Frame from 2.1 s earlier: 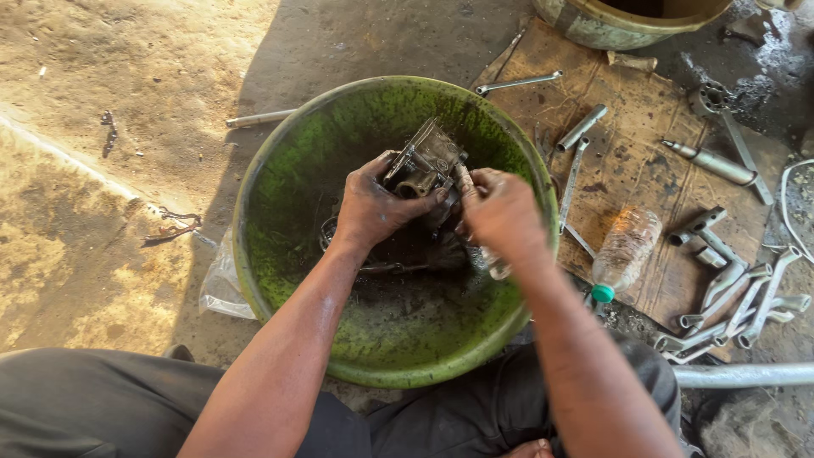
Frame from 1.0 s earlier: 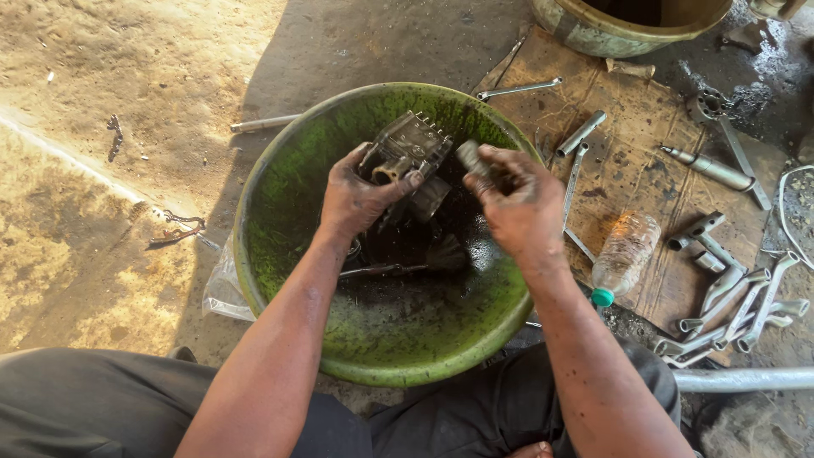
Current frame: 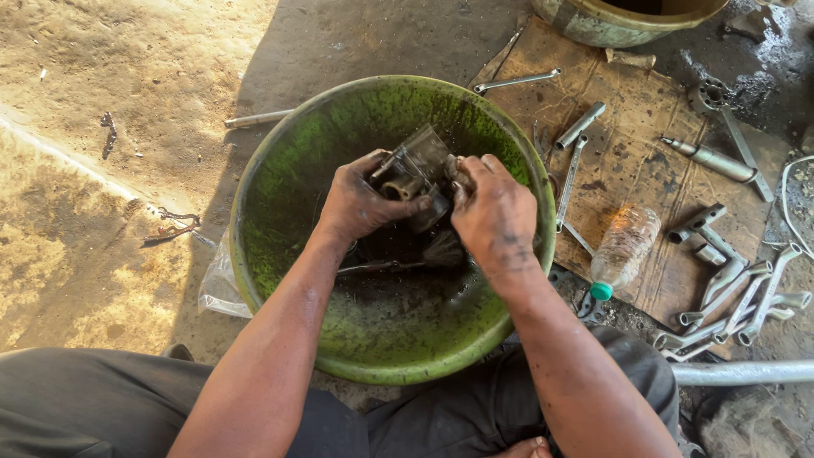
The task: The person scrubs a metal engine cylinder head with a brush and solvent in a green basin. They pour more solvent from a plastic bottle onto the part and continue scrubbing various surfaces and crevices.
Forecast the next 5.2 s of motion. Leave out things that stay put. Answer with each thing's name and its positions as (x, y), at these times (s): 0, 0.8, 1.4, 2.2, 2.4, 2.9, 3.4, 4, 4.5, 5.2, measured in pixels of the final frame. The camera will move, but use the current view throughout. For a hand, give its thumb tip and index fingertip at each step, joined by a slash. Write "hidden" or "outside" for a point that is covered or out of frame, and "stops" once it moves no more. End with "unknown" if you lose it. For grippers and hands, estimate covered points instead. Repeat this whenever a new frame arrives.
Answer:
finned metal engine cylinder: (413, 172) (406, 163) (316, 88) (368, 150) (378, 167) (390, 172) (391, 180) (403, 194) (406, 192) (390, 192)
long-handled cleaning brush: (407, 262) (407, 262) (452, 232) (519, 186) (529, 169) (505, 185) (485, 187) (476, 183) (480, 160) (330, 281)
flat metal scraper strip: (458, 176) (458, 165) (406, 228) (441, 241) (441, 241) (441, 241) (441, 241) (441, 241) (441, 241) hidden
left hand: (427, 206)/(411, 173) (417, 186)/(397, 160) (297, 82)/(254, 45) (319, 98)/(352, 105) (319, 110)/(354, 120) (341, 116)/(366, 134) (350, 114)/(378, 133) (385, 135)/(397, 168) (382, 128)/(401, 154) (358, 126)/(368, 152)
right hand: (457, 187)/(470, 155) (446, 183)/(456, 154) (416, 239)/(406, 221) (451, 198)/(456, 180) (477, 183)/(476, 174) (450, 199)/(445, 186) (421, 197)/(425, 179) (428, 184)/(429, 171) (433, 166)/(438, 153) (446, 222)/(452, 229)

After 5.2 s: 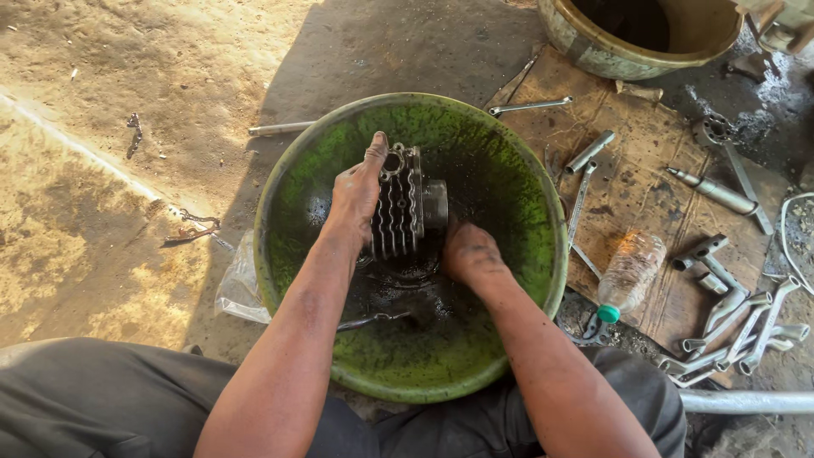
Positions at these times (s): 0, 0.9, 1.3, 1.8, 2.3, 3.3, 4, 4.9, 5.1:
finned metal engine cylinder: (404, 201) (409, 222) (396, 229) (399, 231) (388, 222) (420, 231) (418, 231) (412, 250) (407, 235)
flat metal scraper strip: hidden (482, 191) (463, 201) (503, 206) (486, 242) (423, 195) (378, 186) hidden hidden
left hand: (380, 137)/(384, 162) (442, 174)/(414, 184) (433, 188)/(415, 188) (440, 186)/(414, 197) (368, 163)/(327, 178) (385, 170)/(396, 185) (375, 166)/(392, 198) (376, 166)/(393, 190) (371, 164)/(386, 189)
right hand: (454, 233)/(459, 241) (505, 208)/(486, 188) (477, 216)/(456, 204) (485, 213)/(470, 198) (512, 215)/(484, 184) (458, 210)/(438, 183) (422, 182)/(401, 172) (404, 193)/(408, 195) (419, 215)/(424, 223)

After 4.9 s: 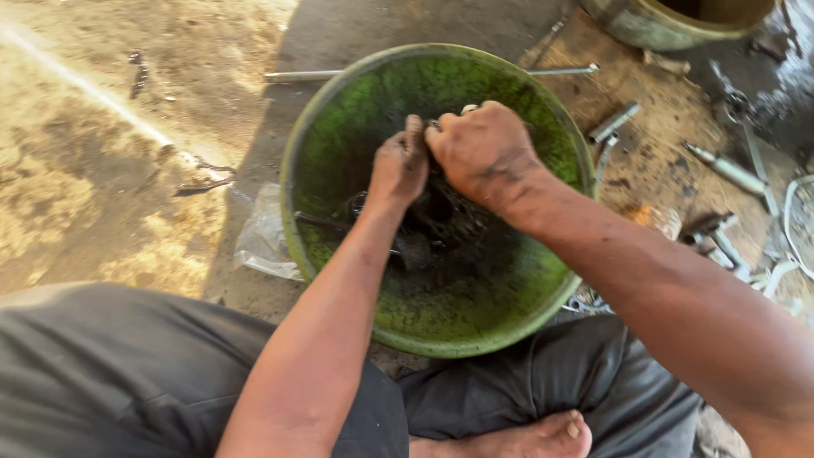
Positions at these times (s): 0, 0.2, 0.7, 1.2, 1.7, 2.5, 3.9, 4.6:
finned metal engine cylinder: (445, 206) (446, 190) (489, 210) (488, 196) (498, 127) (492, 117) (480, 162) (481, 137)
flat metal scraper strip: hidden hidden hidden hidden hidden hidden (560, 149) (471, 239)
left hand: (417, 115)/(426, 143) (410, 113)/(418, 142) (432, 133)/(437, 153) (427, 116)/(441, 149) (426, 111)/(439, 140) (436, 114)/(445, 143) (404, 111)/(384, 138) (421, 109)/(402, 121)
right hand: (450, 144)/(453, 147) (462, 169)/(466, 177) (452, 158)/(452, 154) (453, 158)/(461, 160) (455, 173)/(460, 179) (451, 165)/(452, 153) (562, 169)/(554, 167) (485, 240)/(478, 235)

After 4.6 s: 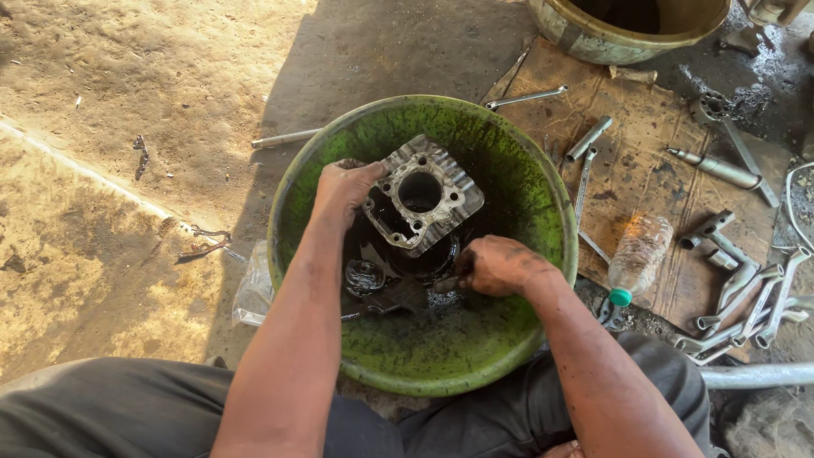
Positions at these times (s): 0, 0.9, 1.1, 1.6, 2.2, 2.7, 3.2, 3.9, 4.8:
finned metal engine cylinder: (422, 196) (418, 218) (424, 219) (402, 219) stops
flat metal scraper strip: (450, 282) (466, 263) stops
small metal piston: (364, 276) (364, 276) (364, 276) (370, 272) (419, 183) (445, 198) (453, 215) (459, 211) (449, 208)
plastic solvent bottle with teal cap: (639, 256) (639, 256) (639, 256) (659, 246) (701, 158) (620, 106) (607, 88) (618, 81) (629, 85)
left hand: (388, 166)/(376, 177) (393, 180)/(374, 191) (391, 198)/(363, 211) (371, 292)/(353, 256) (397, 165)/(400, 133) (439, 186)/(448, 182) (454, 182)/(461, 181) (440, 167)/(463, 175) (436, 179)/(442, 185)
right hand: (465, 282)/(459, 277) (528, 207)/(544, 190) (651, 211)/(682, 220) (653, 212)/(641, 227) (716, 135)/(659, 137) (615, 103)/(598, 102) (572, 121)/(639, 73) (595, 107)/(644, 61) (621, 102)/(673, 65)

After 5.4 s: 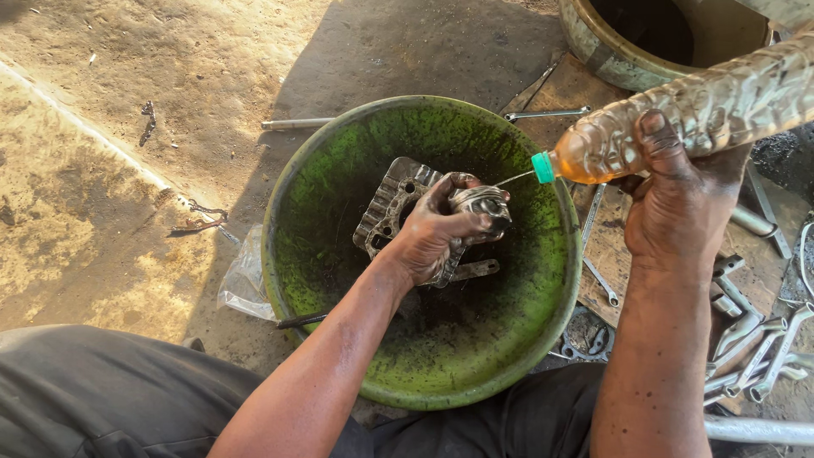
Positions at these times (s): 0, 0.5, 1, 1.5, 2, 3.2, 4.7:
small metal piston: (481, 212) (472, 208) (473, 204) (481, 205) (475, 205) (479, 207) (468, 198)
left hand: (489, 216)/(482, 185) (488, 203)/(485, 194) (498, 222)/(488, 186) (495, 236)/(495, 182) (475, 238)/(492, 179) (471, 239)/(497, 173) (464, 191)/(473, 168)
right hand: (651, 124)/(712, 87) (665, 123)/(719, 91) (668, 124)/(731, 83) (659, 124)/(715, 87) (660, 125)/(718, 86) (636, 128)/(714, 79) (646, 123)/(732, 77)

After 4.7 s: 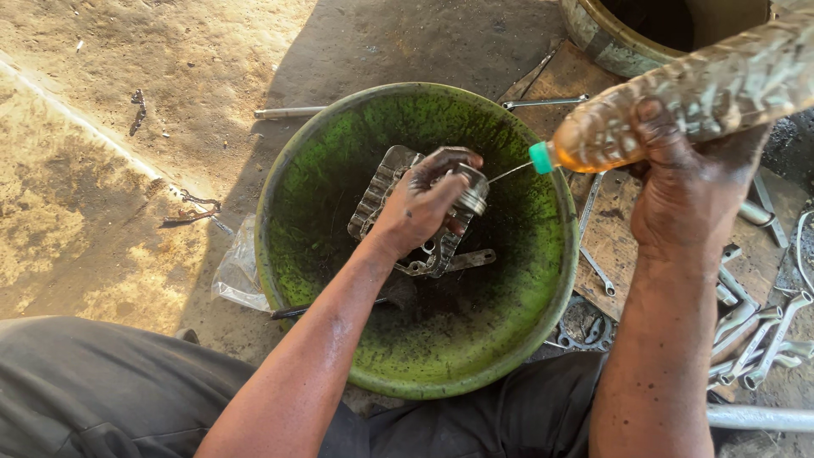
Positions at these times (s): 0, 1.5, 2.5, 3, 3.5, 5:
small metal piston: (467, 190) (466, 182) (479, 194) (467, 191) (483, 194) (475, 200)
left hand: (463, 182)/(472, 159) (451, 153)/(468, 164) (492, 229)/(484, 165) (456, 214)/(484, 172) (458, 203)/(486, 171) (456, 154)/(474, 171)
right hand: (650, 112)/(739, 65) (634, 118)/(743, 70) (627, 125)/(741, 72) (641, 121)/(754, 66) (632, 126)/(761, 74) (612, 155)/(758, 93)

